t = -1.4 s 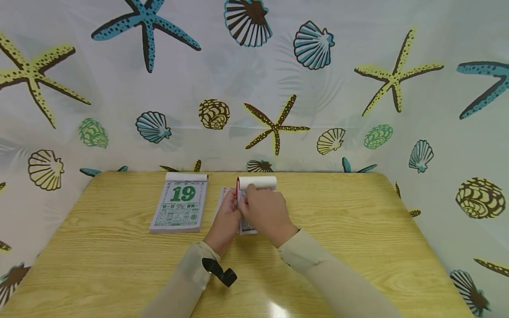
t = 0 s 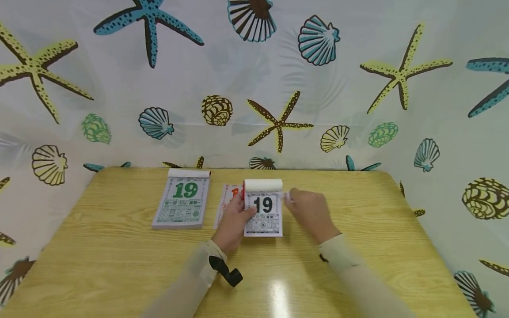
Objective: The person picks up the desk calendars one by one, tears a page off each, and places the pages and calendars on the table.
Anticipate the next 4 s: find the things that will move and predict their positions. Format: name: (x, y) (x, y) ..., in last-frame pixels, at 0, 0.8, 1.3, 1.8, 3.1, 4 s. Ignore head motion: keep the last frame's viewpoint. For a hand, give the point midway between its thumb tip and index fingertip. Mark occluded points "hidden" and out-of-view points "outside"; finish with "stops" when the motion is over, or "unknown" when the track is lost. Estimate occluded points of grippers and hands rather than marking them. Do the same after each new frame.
small tear-off calendar with red spine: (263, 208) (264, 205) (283, 205) (290, 208) stops
small calendar page with red 18: (287, 196) (326, 201) (332, 195) (334, 187) hidden hidden
left hand: (240, 193) (242, 193) (259, 193) (268, 201) (270, 206) unknown
right hand: (282, 192) (310, 185) (315, 181) (317, 182) (308, 188) unknown

